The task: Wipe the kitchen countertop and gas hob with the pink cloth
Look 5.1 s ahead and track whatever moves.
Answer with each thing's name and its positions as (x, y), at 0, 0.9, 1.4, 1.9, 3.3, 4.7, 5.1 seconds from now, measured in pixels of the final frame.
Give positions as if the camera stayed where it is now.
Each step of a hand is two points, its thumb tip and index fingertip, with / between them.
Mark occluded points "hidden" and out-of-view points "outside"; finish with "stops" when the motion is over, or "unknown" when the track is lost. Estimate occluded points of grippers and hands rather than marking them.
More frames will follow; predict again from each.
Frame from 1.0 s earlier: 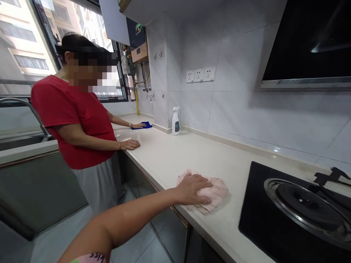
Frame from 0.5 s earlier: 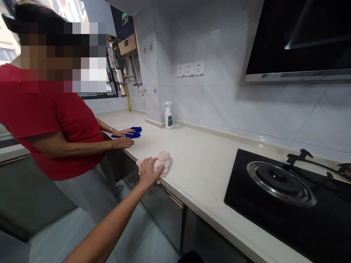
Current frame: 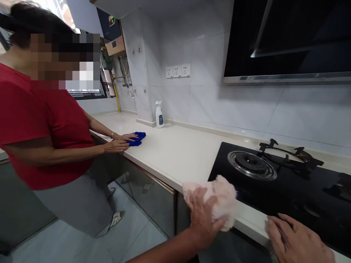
pink cloth: (213, 200) (234, 214) outside (285, 184) (289, 221) (321, 197) (343, 216)
left hand: (223, 220)/(216, 199) (191, 168)/(193, 163) stops

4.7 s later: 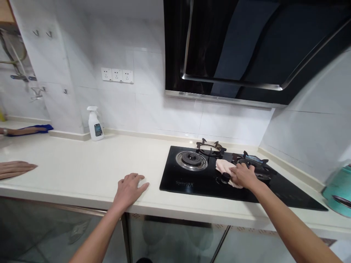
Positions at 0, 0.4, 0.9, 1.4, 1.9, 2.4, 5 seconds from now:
pink cloth: (229, 173) (237, 181) (287, 200) (256, 184) (234, 173) (215, 165) hidden
right hand: (233, 176)/(230, 171) (235, 186)/(236, 186) (295, 197)/(292, 199) (256, 178)/(253, 179) (233, 168)/(232, 169) (209, 164)/(213, 162) unknown

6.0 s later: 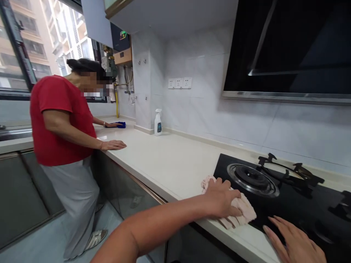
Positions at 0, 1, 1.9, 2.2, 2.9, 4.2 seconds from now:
pink cloth: (230, 203) (206, 197) (185, 180) (165, 178) (204, 217) (216, 225)
left hand: (243, 211)/(239, 195) (222, 211)/(220, 194) (197, 181)/(196, 171) (169, 174)/(172, 167) (213, 220)/(209, 205) (224, 228)/(220, 213)
right hand: (267, 233)/(267, 220) (264, 224)/(263, 216) stops

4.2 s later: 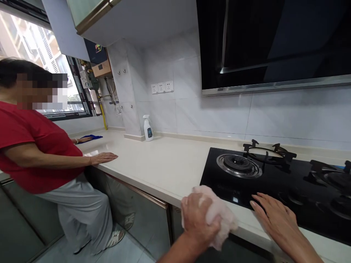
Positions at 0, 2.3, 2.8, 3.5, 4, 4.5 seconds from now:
pink cloth: (211, 216) outside (230, 220) (222, 189) (215, 176) (258, 196)
left hand: (217, 215)/(212, 203) (181, 175)/(181, 171) stops
right hand: (253, 205)/(251, 199) (341, 260)/(342, 244) (231, 203)/(224, 190) (212, 178)/(213, 171) (207, 170)/(207, 164) (249, 184)/(245, 177)

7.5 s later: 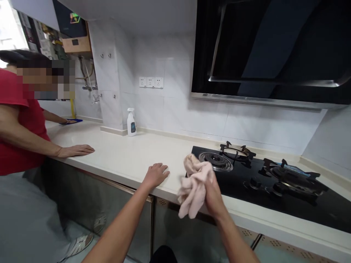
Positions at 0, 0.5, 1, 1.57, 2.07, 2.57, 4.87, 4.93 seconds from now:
pink cloth: (195, 186) (209, 189) (212, 191) (147, 172) (172, 190) (154, 185) (173, 173) (169, 179)
left hand: (168, 172)/(167, 168) (172, 172)/(171, 167) (235, 199)/(226, 187) (162, 170)/(155, 165) (187, 191)/(178, 183) (159, 189)/(155, 179) (184, 175)/(183, 169) (179, 181)/(180, 174)
right hand: (204, 176)/(201, 168) (233, 190)/(229, 188) (237, 192)/(229, 188) (234, 195)/(228, 190) unknown

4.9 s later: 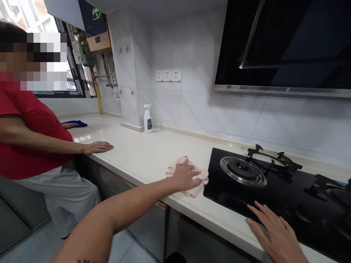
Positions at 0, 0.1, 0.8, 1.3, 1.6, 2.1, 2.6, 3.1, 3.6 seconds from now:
pink cloth: (188, 176) (183, 183) (190, 165) (194, 163) (189, 184) (165, 169) (164, 191) (155, 186) (215, 225)
left hand: (201, 182)/(200, 174) (195, 189)/(196, 180) (203, 165)/(200, 161) (207, 164)/(203, 160) (203, 187)/(200, 179) (178, 168)/(174, 162) (172, 190)/(174, 181) (153, 197)/(156, 172) (219, 235)/(216, 213)

